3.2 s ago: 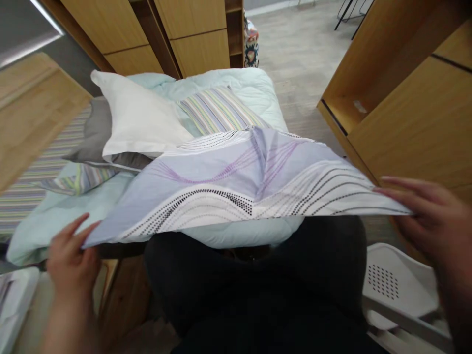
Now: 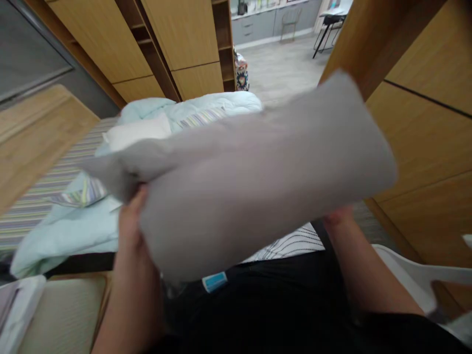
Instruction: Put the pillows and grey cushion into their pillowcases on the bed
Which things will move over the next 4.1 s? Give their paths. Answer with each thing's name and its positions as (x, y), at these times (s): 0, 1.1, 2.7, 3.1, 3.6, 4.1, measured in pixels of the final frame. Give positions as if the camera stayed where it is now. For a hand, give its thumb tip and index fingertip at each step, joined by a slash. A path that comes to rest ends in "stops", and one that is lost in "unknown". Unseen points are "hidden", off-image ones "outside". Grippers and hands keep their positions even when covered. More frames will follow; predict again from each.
lavender patterned pillowcase: (291, 244) (199, 219) (207, 219) (210, 214) (221, 208) (230, 211)
grey cushion: (251, 177) (311, 272) hidden (318, 253) (329, 253) (340, 252)
right hand: (343, 173)/(326, 165) (261, 220)/(253, 199) unknown

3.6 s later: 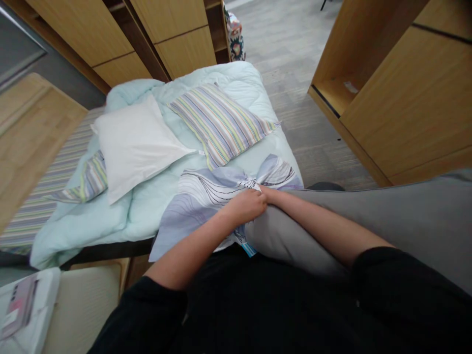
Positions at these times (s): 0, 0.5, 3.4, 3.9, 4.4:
lavender patterned pillowcase: (218, 197) (228, 199) (283, 180) (324, 173) (301, 180)
grey cushion: (335, 237) (345, 237) (328, 233) (354, 234) (339, 247)
left hand: (262, 208)/(259, 210) (268, 221)/(268, 219) (251, 221)/(252, 227) (268, 214)/(263, 224) (258, 221)/(250, 236)

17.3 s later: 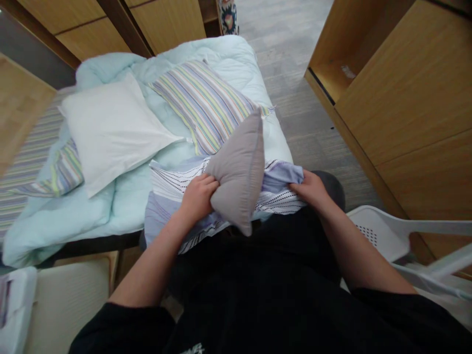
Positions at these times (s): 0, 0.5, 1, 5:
lavender patterned pillowcase: (203, 202) hidden hidden (221, 202)
grey cushion: (237, 172) (256, 184) (251, 193) hidden
left hand: (216, 195)/(216, 195) (237, 206)/(238, 207) (231, 208)/(250, 191) (240, 224)/(243, 213)

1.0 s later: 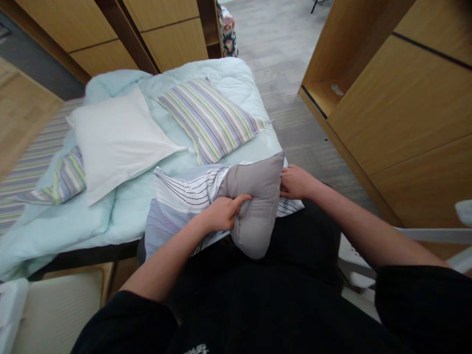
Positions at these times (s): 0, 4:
left hand: (233, 216)/(250, 200) (241, 232)/(244, 221)

